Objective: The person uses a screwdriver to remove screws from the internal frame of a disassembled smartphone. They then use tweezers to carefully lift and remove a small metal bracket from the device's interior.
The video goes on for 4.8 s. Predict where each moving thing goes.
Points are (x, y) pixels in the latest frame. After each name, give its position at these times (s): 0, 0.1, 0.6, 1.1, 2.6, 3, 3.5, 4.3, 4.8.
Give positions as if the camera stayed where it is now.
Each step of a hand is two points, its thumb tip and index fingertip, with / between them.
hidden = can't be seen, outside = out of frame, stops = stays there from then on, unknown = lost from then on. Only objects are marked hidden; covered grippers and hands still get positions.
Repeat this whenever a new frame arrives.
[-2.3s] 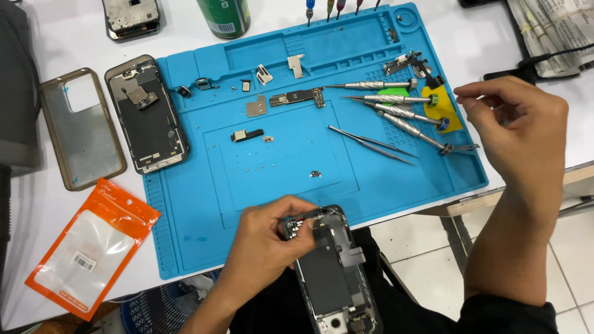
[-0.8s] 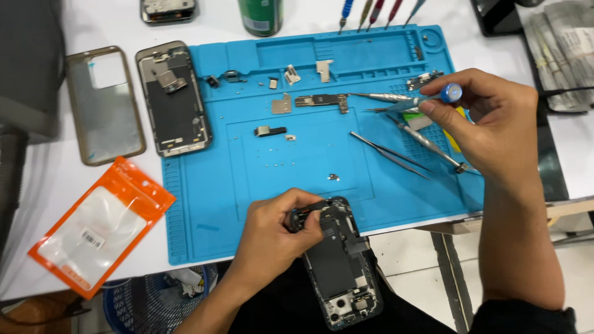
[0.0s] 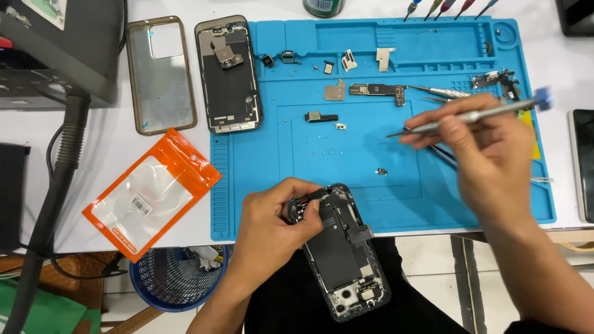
opened smartphone body with battery: (339, 252) (339, 252) (333, 250) (334, 253) (332, 251) (330, 253) stops
silver screwdriver with blue cap: (471, 117) (425, 144) (406, 164) (402, 165) (391, 208) (380, 216) (400, 182) (401, 159) (437, 147)
right hand: (439, 117)/(435, 120) (406, 142)/(392, 142) (386, 165)/(378, 154) (382, 165)/(373, 152) (370, 214)/(369, 197) (354, 214)/(359, 196) (369, 192)/(372, 178) (374, 169)/(383, 160) (409, 151)/(405, 144)

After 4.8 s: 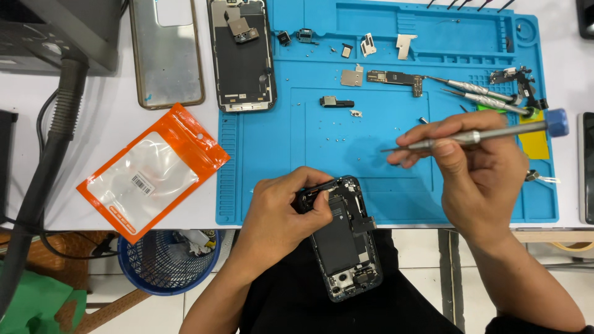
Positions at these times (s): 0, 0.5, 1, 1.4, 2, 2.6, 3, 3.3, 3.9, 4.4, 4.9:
opened smartphone body with battery: (341, 239) (336, 242) (337, 240) (341, 244) (338, 238) (337, 238) (339, 237) (339, 239) (363, 284) (361, 284) (296, 266)
silver screwdriver with blue cap: (471, 137) (448, 158) (464, 181) (473, 213) (417, 154) (402, 155) (468, 202) (464, 207) (482, 217) (481, 181) (365, 206)
left hand: (325, 195)/(331, 184) (328, 202)/(332, 189) (334, 209)/(337, 195) (336, 215)/(343, 206) (332, 208)/(339, 194) (331, 206)/(337, 194) (335, 204)/(338, 192) (337, 205)/(338, 186) (358, 241)/(373, 223) (352, 234)/(366, 224) (282, 214)/(296, 196)
right hand: (441, 140)/(434, 133) (410, 159)/(403, 153) (430, 183)/(423, 171) (449, 213)/(437, 199) (388, 150)/(385, 142) (373, 155)/(372, 144) (440, 207)/(431, 192) (437, 209)/(424, 202) (476, 219)/(454, 211) (460, 181)/(449, 169) (338, 189)/(328, 173)

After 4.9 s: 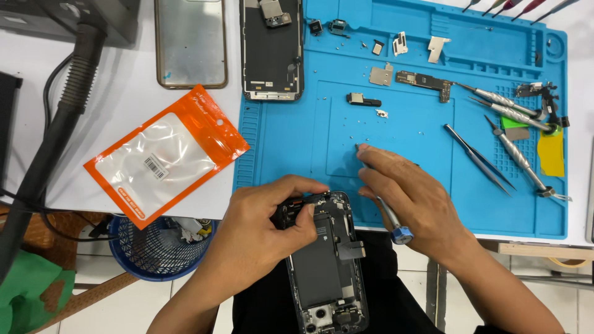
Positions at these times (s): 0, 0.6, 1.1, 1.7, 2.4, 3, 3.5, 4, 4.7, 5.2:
opened smartphone body with battery: (323, 267) (318, 258) (328, 255) (345, 243) (338, 242) (345, 245) (377, 253) (391, 265) stops
silver screwdriver with blue cap: (386, 209) (446, 172) (532, 175) (469, 186) (478, 177) stops
silver screwdriver with dark end: (516, 154) (516, 154) (516, 154) (516, 154) (537, 154) (481, 172) (473, 198) (463, 205) (465, 202) (468, 199)
left hand: (310, 211)/(326, 194) (305, 202)/(319, 185) (310, 201)/(327, 182) (329, 195)/(342, 177) (317, 193)/(329, 175) (326, 193)/(339, 176) (368, 204)/(390, 163) (382, 214)/(422, 171) (385, 213)/(414, 162) (387, 211)/(418, 165)
right hand: (364, 189)/(359, 172) (422, 172)/(419, 162) (517, 172)/(500, 169) (470, 184)/(474, 167) (533, 161)/(547, 158) (480, 180)/(485, 164) (490, 202)/(476, 191) (480, 207)/(463, 196) (483, 207)/(469, 193) (486, 205)/(471, 192)

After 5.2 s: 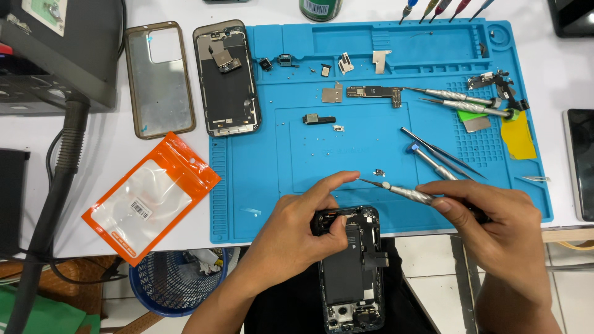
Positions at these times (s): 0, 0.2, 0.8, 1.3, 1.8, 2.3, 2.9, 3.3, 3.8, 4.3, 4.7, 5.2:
opened smartphone body with battery: (350, 272) (350, 271) (350, 271) (350, 272) (350, 264) (349, 236) (350, 234) (350, 235) (348, 231) (343, 225) stops
silver screwdriver with dark end: (422, 198) (422, 198) (427, 200) (430, 198) (436, 199) (385, 227) (379, 222) (379, 222) (376, 221) (369, 217) (367, 212) (365, 213)
left hand: (341, 221)/(360, 174) (342, 222)/(359, 174) (340, 226)/(361, 171) (342, 226)/(360, 169) (336, 217)/(353, 164) (326, 181)/(341, 161) (328, 184)/(343, 163) (327, 186)/(343, 164) (327, 183)/(339, 161) (319, 181)/(329, 159) stops
right hand: (436, 202)/(424, 191) (434, 201)/(422, 190) (442, 198)/(426, 191) (446, 195)/(430, 189) (452, 196)/(439, 189) (394, 241)/(401, 225) (381, 233)/(387, 215) (382, 233)/(389, 216) (380, 234)/(386, 209) (351, 232)/(377, 204) (367, 221)/(373, 203) (345, 228)/(371, 194)

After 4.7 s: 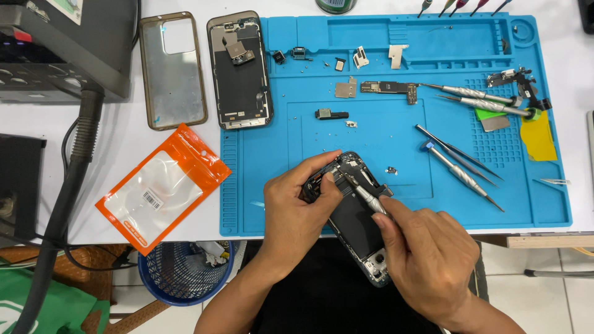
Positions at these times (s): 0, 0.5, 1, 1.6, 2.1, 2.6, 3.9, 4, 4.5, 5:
opened smartphone body with battery: (354, 219) (352, 218) (353, 218) (352, 216) (351, 216) (350, 215) (349, 215) (349, 214) (349, 215) (337, 226)
silver screwdriver with dark end: (379, 209) (377, 210) (377, 210) (375, 206) (375, 207) (373, 206) (369, 207) (369, 206) (369, 207) (451, 181)
left hand: (331, 176)/(341, 154) (329, 177)/(338, 153) (329, 177)/(337, 155) (327, 176)/(335, 152) (327, 176)/(334, 153) (326, 175)/(332, 153) (323, 176)/(330, 154) (322, 176)/(331, 154) (323, 178)/(331, 154) (299, 185)/(308, 159)
right hand: (378, 218)/(385, 200) (356, 224)/(383, 191) (368, 210)/(380, 201) (367, 210)/(375, 196) (353, 212)/(375, 180) (365, 207)/(370, 193) (361, 208)/(365, 194) (358, 209)/(363, 187) (359, 210)/(363, 189) (443, 184)/(447, 172)

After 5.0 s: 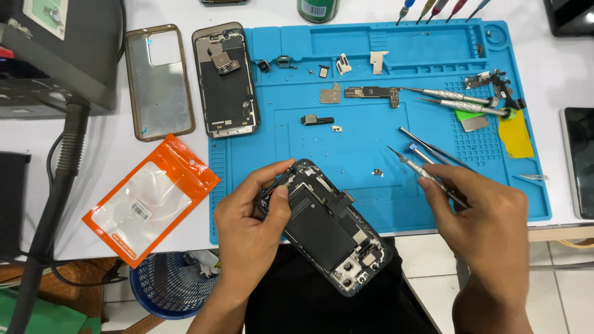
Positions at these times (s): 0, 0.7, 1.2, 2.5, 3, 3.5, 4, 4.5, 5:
opened smartphone body with battery: (322, 228) (340, 243) (345, 243) (347, 238) (352, 218) stops
silver screwdriver with dark end: (431, 179) (428, 194) (409, 228) (428, 226) (376, 219) (358, 221) stops
left hand: (282, 189)/(291, 164) (308, 187)/(323, 197) (335, 207)/(338, 200) (330, 208)/(341, 193) (327, 190)/(323, 158) (326, 204)/(321, 158) stops
right hand: (424, 182)/(427, 171) (424, 197)/(420, 185) (395, 233)/(398, 216) (416, 231)/(431, 217) (381, 222)/(376, 207) (365, 224)/(362, 210) (362, 224)/(358, 212) stops

